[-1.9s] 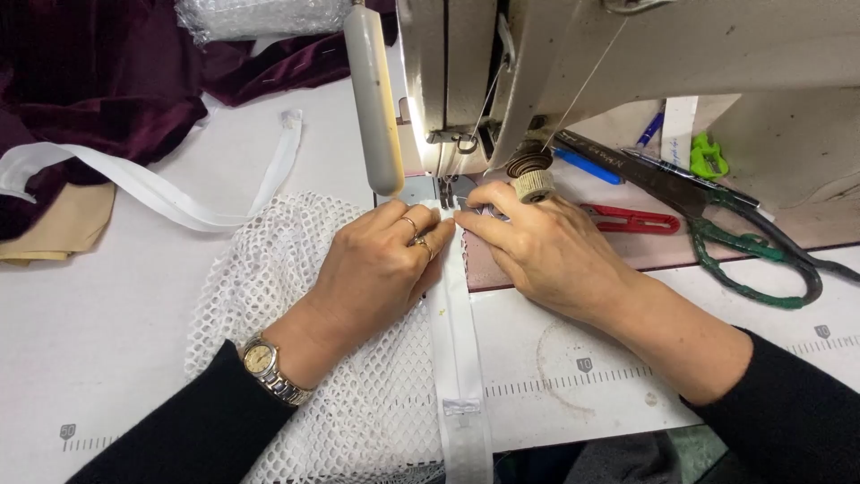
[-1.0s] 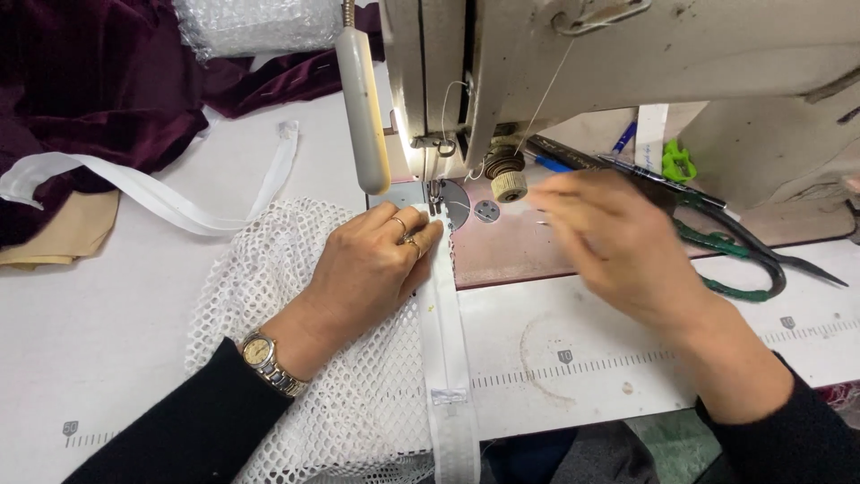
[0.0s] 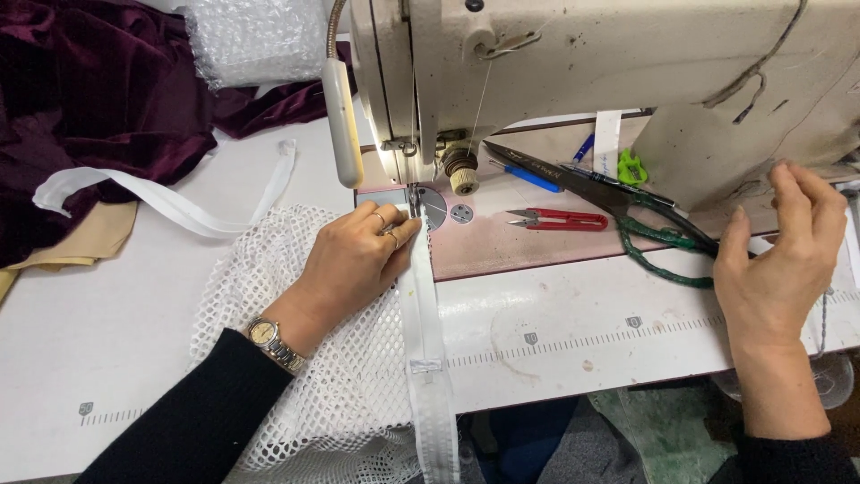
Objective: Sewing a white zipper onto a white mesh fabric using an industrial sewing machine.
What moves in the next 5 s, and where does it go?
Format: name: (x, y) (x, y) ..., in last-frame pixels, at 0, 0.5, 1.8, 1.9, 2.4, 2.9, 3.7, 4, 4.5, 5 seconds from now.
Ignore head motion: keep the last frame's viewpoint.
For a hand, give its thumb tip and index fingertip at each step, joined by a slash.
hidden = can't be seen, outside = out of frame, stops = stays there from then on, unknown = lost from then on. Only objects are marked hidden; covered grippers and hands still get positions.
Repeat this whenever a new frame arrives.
white mesh fabric: (327, 350) (328, 350) (326, 375) (326, 375) (305, 389) (213, 327) (196, 316) (194, 316) (190, 317) (202, 309)
left hand: (413, 235)/(420, 224) (413, 238)/(419, 229) (192, 371)/(192, 361) (122, 478)/outside outside/(175, 468) (1, 112)/outside (404, 317)/(419, 304) (398, 331)/(421, 304) (397, 271)/(420, 270) (417, 296)/(433, 284)
right hand: (749, 213)/(774, 170) (755, 227)/(740, 196) (443, 376)/(464, 375) (443, 376)/(464, 372) (439, 381)/(423, 363) (446, 384)/(432, 369) (446, 422)/(467, 388) (451, 413)/(469, 412) (442, 384)/(437, 378) (432, 408)/(425, 378)

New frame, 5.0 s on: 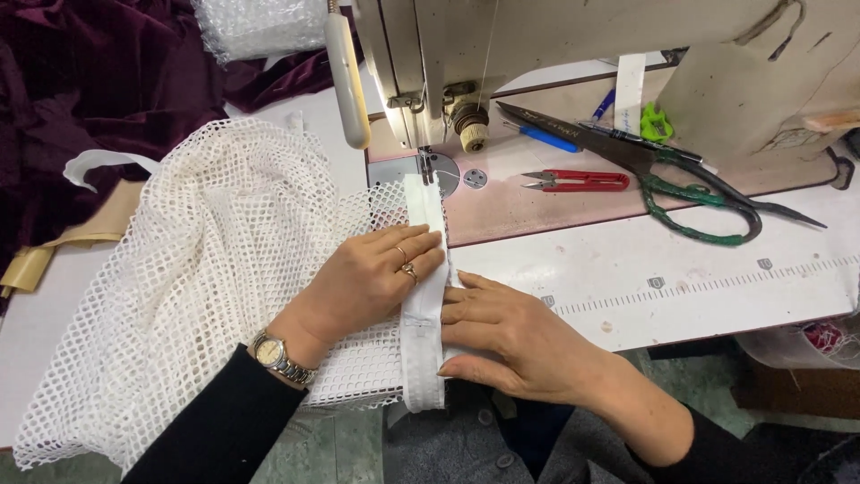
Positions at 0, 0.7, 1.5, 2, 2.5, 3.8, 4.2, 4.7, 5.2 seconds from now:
white mesh fabric: (215, 280) (213, 279) (219, 272) (213, 272) (218, 266) (219, 265) (225, 261) stops
white zipper: (423, 298) (423, 299) (426, 295) (426, 291) (425, 280) (430, 280) stops
left hand: (426, 265)/(442, 253) (426, 266)/(440, 258) (421, 265)/(438, 252) (421, 255)/(437, 242) (422, 245)/(436, 227) (417, 256)/(435, 246) (423, 257)/(437, 246) (425, 263)/(440, 251) (417, 258)/(435, 242)
right hand: (439, 371)/(433, 344) (457, 317)/(450, 316) (458, 215)/(432, 215) (459, 211)/(436, 209) (460, 207)/(438, 206) (466, 278)/(461, 283) (470, 276)/(468, 281) (471, 232)/(451, 237) (470, 233)/(446, 224)

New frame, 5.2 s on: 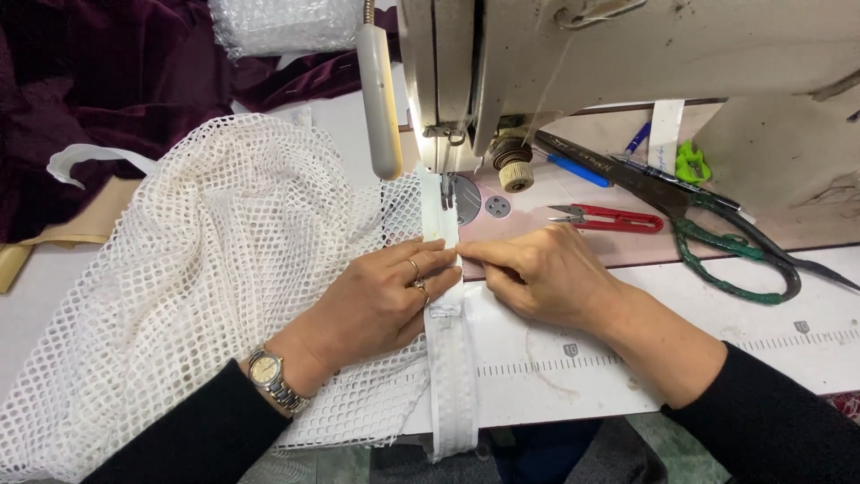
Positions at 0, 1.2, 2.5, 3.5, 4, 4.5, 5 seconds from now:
white mesh fabric: (215, 276) (256, 347) (251, 344) (271, 336) (281, 339) (263, 362) (266, 326)
white zipper: (445, 309) (70, 223) (180, 219) (194, 217) (195, 223) (199, 220) (341, 343)
left hand: (434, 293)/(454, 277) outside/(150, 253) (346, 272)/(315, 247) (343, 243)/(331, 187) (303, 267)/(313, 245) (266, 206)/(270, 199) (367, 338)/(339, 375)
right hand: (492, 268)/(465, 255) (446, 373)/(460, 367) (474, 452)/(450, 438) (387, 482)/(352, 462) (452, 430)/(431, 390) (442, 425)/(420, 394) (405, 389)/(385, 331)

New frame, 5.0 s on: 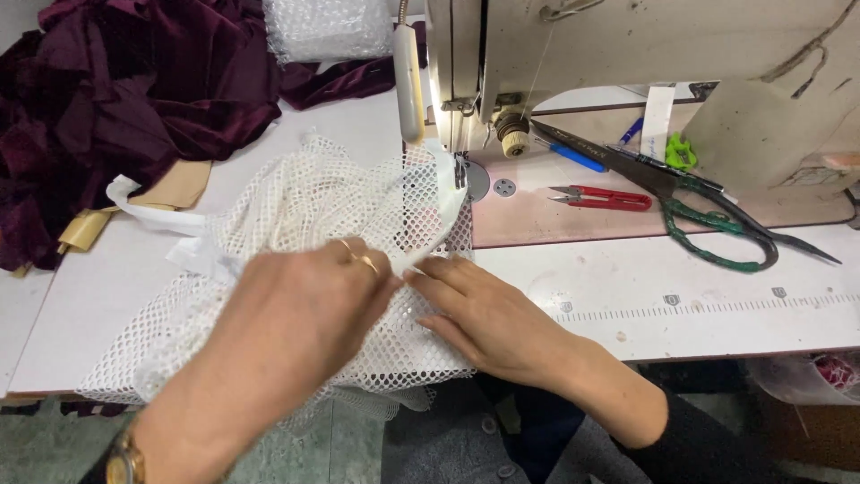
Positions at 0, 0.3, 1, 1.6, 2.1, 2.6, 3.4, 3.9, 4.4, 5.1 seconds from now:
white mesh fabric: (309, 262) (348, 293) (363, 312) (350, 317) (348, 341) (250, 265) (302, 283) (323, 287) (351, 298) (280, 317)
white zipper: (370, 276) (434, 321) (436, 297) (429, 297) (438, 296) (451, 294) stops
white zipper tape strip: (168, 219) (168, 219) (168, 219) (168, 219) (198, 403) (217, 323) (255, 157) (213, 19) (342, 33) (342, 33)
left hand: (391, 272)/(367, 302) (394, 246)/(403, 246) (450, 234)/(456, 231) (159, 439)/(121, 439) (181, 441)/(179, 417) (71, 43)/(39, 23) (244, 203)/(221, 182) (312, 106)/(278, 51) (286, 438)/(211, 415) (51, 481)/(26, 469)
right hand: (421, 320)/(404, 276) (435, 329)/(402, 273) (458, 353)/(443, 325) (430, 383)/(383, 335) (433, 405)/(388, 328) (437, 413)/(395, 335) (430, 414)/(390, 330) (433, 405)/(393, 322) stops

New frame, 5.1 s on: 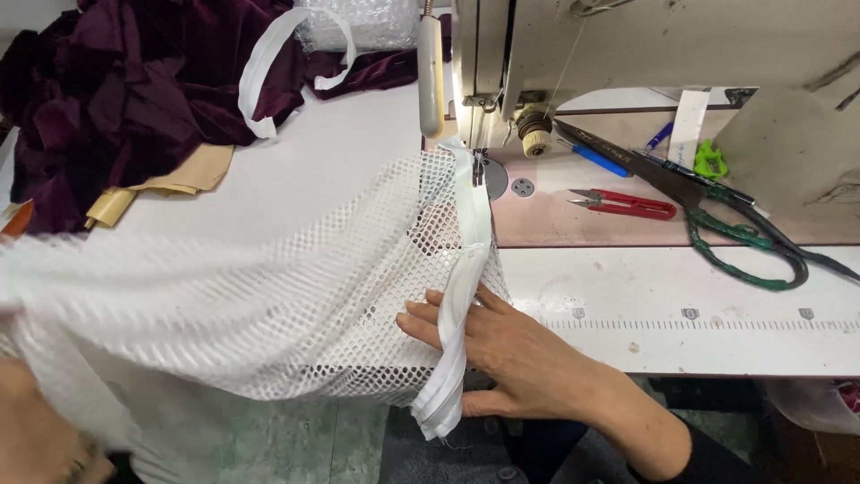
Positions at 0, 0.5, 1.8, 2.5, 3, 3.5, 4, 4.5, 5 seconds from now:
white mesh fabric: (289, 309) (252, 232) (296, 219) (304, 210) (304, 207) (302, 207) (300, 210) (292, 206) (290, 203)
white zipper: (460, 293) (470, 292) (471, 271) (472, 271) (476, 271) (480, 274) (480, 275) (478, 267) (476, 264)
left hand: (62, 452)/(40, 439) (412, 235)/(429, 181) (468, 260)/(476, 251) (473, 264)/(481, 256) (472, 266)/(484, 260) (477, 269)/(486, 262) (477, 269)/(486, 264) (480, 261)/(483, 260) (477, 254)/(482, 256)
right hand: (438, 410)/(403, 319) (448, 410)/(417, 319) (502, 311)/(485, 293) (504, 317)/(489, 301) (504, 315)/(489, 300) (507, 316)/(494, 301) (505, 313)/(494, 300) (510, 238)/(497, 234) (501, 232)/(489, 231)

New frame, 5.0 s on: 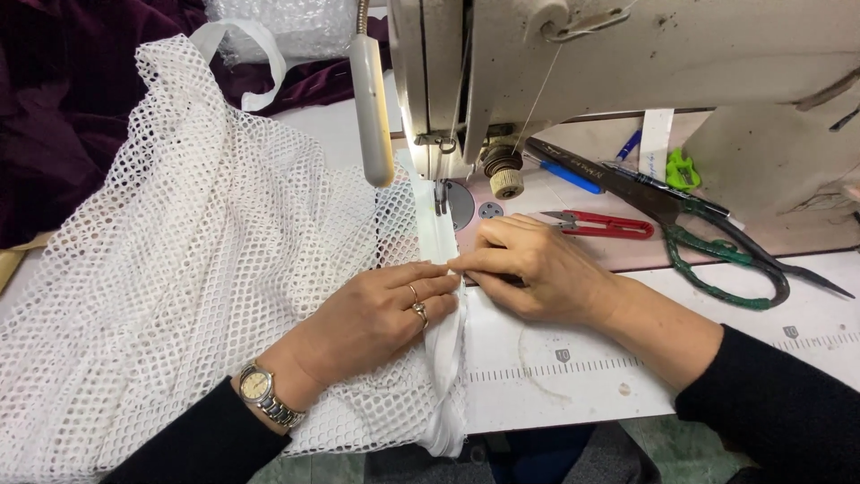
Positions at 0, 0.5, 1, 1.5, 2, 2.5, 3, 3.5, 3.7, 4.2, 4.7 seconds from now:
white mesh fabric: (208, 266) (215, 263) (213, 258) (213, 261) (216, 257) (221, 257) (212, 258) (213, 255) (215, 255) (207, 260) (198, 287)
white zipper: (445, 312) (442, 309) (440, 303) (433, 302) (447, 301) (452, 306) (446, 305) (443, 302) (439, 295) (425, 299) (425, 306)
left hand: (445, 304)/(451, 302) (440, 287)/(442, 293) (442, 283)/(440, 267) (432, 286)/(433, 268) (439, 280)/(443, 273) (442, 286)/(448, 278) (442, 284)/(444, 281) (438, 274)/(439, 274) (433, 259)/(435, 259) (427, 257)/(432, 244) (403, 266)/(404, 223)
right hand: (469, 271)/(456, 270) (467, 262)/(448, 255) (472, 247)/(451, 230) (469, 322)/(450, 318) (471, 324)/(488, 333) (472, 322)/(497, 333) (480, 267)/(454, 261) (476, 258)/(451, 245) (477, 248)/(451, 232) (476, 255)/(458, 250) outside/(392, 433)

